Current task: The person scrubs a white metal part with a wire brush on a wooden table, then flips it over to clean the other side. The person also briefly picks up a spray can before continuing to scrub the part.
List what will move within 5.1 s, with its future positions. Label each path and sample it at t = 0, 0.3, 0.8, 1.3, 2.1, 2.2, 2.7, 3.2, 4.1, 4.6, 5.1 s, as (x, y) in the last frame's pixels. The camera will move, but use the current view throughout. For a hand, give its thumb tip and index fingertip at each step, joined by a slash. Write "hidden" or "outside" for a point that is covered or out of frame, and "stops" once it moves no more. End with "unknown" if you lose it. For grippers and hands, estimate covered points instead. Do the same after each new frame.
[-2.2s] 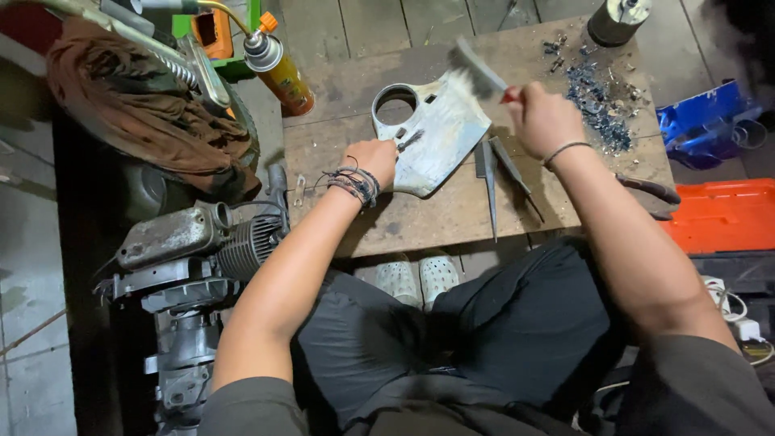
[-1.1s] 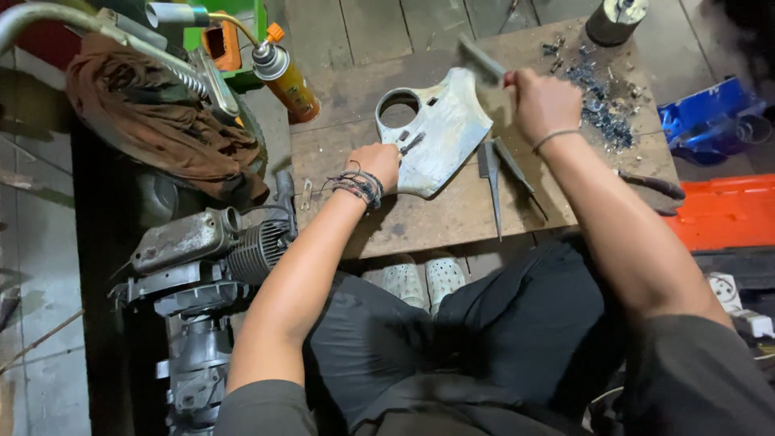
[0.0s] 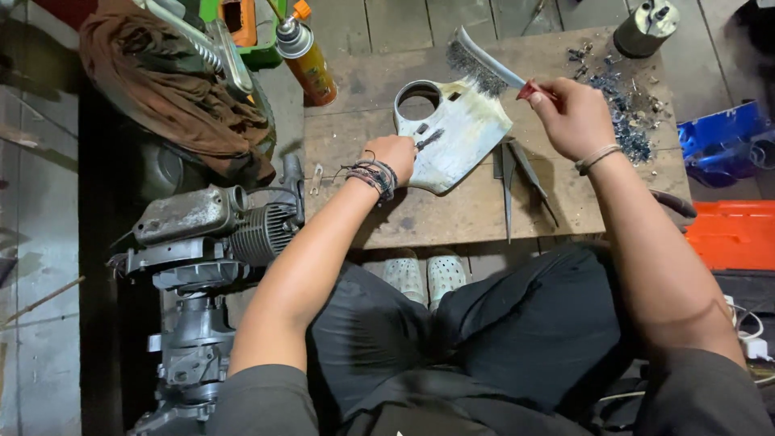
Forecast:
wire brush with red handle: (499, 69) (511, 49) (553, 52) (547, 53) (514, 57) (498, 86) (502, 63) (510, 67) (521, 66) (460, 114) (479, 82)
right hand: (530, 93)/(528, 98) (542, 85)/(531, 56) (575, 83)/(572, 67) (563, 71)/(561, 80) (533, 90)/(539, 97) (515, 116)/(525, 111) (517, 121)/(509, 76) (530, 117)/(517, 84) (542, 112)/(527, 81) (506, 137)/(477, 123) (514, 117)/(490, 100)

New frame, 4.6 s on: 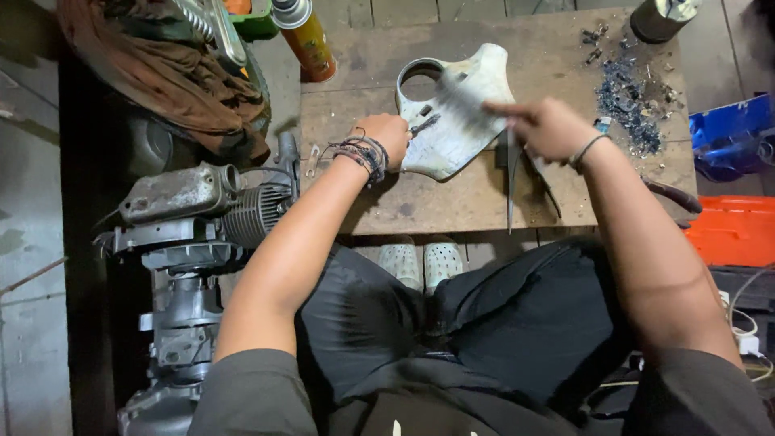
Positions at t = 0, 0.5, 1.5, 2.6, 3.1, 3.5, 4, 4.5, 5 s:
wire brush with red handle: (466, 97) (488, 63) (491, 70) (539, 79) (517, 90) (550, 84) (490, 89) (531, 67) (491, 85)
small metal scraper: (424, 125) (425, 125) (424, 125) (441, 115) (447, 114) (448, 114) (448, 115) stops
left hand: (409, 138)/(396, 142) (402, 140)/(397, 143) (398, 139)/(396, 144) (421, 127)/(414, 133) (427, 127)/(417, 134) (427, 127)/(422, 134) (425, 129)/(419, 137) stops
right hand: (513, 124)/(484, 108) (524, 102)/(499, 83) (516, 113)/(507, 88) (536, 141)/(529, 99) (525, 153)/(519, 110) (542, 129)/(546, 97) (511, 149)/(500, 112) (529, 121)/(528, 84) (512, 142)/(502, 107)

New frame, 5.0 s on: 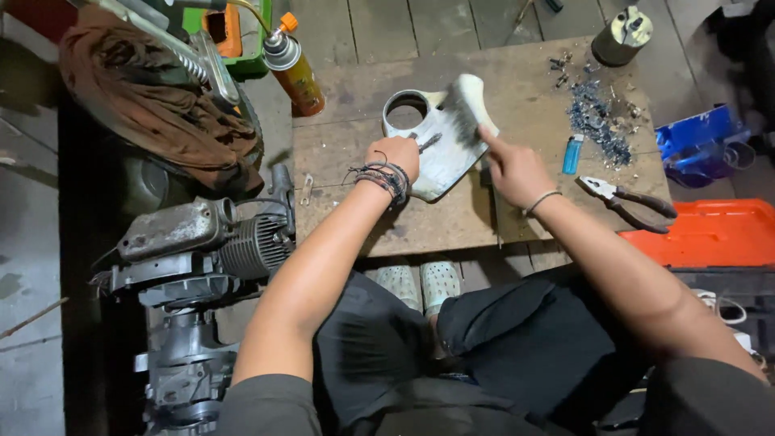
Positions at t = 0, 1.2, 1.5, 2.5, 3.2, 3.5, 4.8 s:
wire brush with red handle: (470, 111) (502, 94) (508, 92) (507, 96) (511, 95) (510, 92) (442, 134)
small metal scraper: (427, 143) (428, 141) (428, 139) (430, 143) (430, 142) (431, 140) (376, 130)
left hand: (409, 158)/(404, 164) (410, 157)/(404, 165) (409, 158)/(404, 167) (410, 160)/(406, 168) (410, 159)/(406, 167) (412, 161)/(408, 168) (369, 144)/(359, 154)
right hand: (494, 162)/(482, 131) (504, 145)/(500, 109) (508, 143)/(504, 107) (511, 143)/(506, 112) (511, 146)/(505, 114) (510, 142)/(507, 104) (486, 182)/(457, 151)

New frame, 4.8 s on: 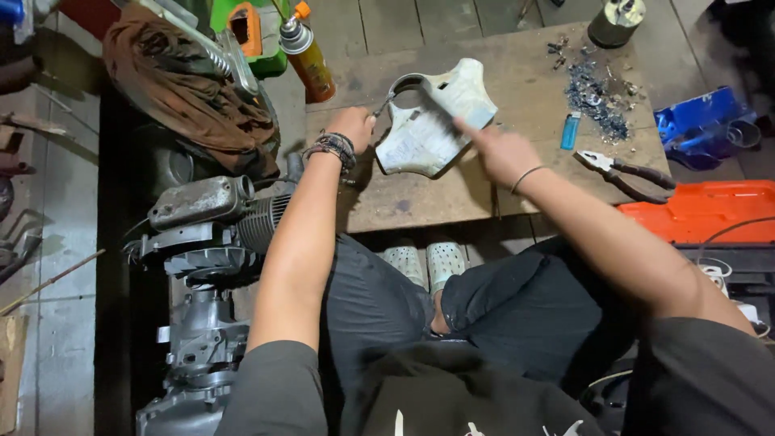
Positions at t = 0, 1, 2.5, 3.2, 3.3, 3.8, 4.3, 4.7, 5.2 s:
wire brush with red handle: (441, 104) (438, 99) (418, 128) (528, 60) (521, 60) (516, 57) (497, 63) (522, 66) (538, 69)
right hand: (482, 149)/(455, 120) (476, 147)/(457, 111) (475, 169)/(442, 136) (550, 99)/(533, 71) (540, 99)/(525, 74) (528, 118)/(520, 76) (515, 117)/(502, 81) (538, 106)/(527, 79) (541, 106)/(539, 82)

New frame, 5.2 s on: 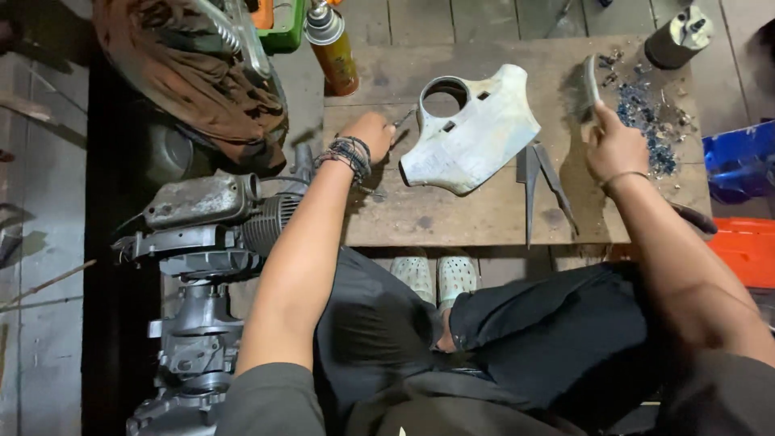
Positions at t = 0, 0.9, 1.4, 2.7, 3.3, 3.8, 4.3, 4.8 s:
wire brush with red handle: (591, 90) (472, 137) (465, 138) (560, 79) (507, 97) (479, 112) stops
small metal scraper: (402, 117) (399, 111) (414, 114) (449, 138) stops
left hand: (394, 127)/(387, 137) (387, 120)/(384, 131) (401, 123)/(398, 141) (435, 146)/(425, 154) (438, 148)/(430, 153) (436, 148)/(426, 153) stops
right hand: (587, 131)/(588, 104) (516, 176)/(491, 150) (518, 177)/(491, 150) (568, 132)/(564, 97) (526, 153)/(520, 119) (518, 163)/(500, 131) (512, 159)/(497, 126) (515, 154)/(499, 123)

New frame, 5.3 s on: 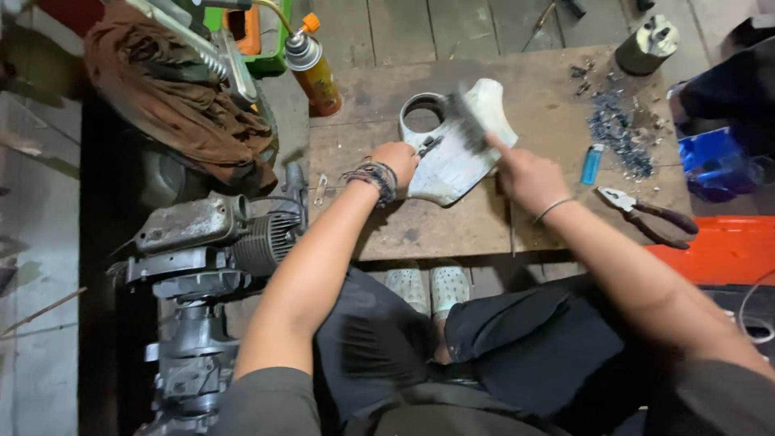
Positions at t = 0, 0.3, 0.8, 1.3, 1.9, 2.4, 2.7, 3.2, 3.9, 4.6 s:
wire brush with red handle: (471, 116) (505, 98) (483, 112) (464, 121) (481, 112) (503, 101) (471, 120) (467, 129) (535, 95) (462, 126)
right hand: (503, 171)/(488, 138) (523, 156)/(517, 121) (513, 164)/(499, 131) (499, 171)/(484, 142) (512, 163)/(498, 128) (527, 151)/(515, 116) (507, 168)/(492, 136) (496, 181)/(483, 149) (537, 146)/(535, 111) (499, 178)/(482, 147)

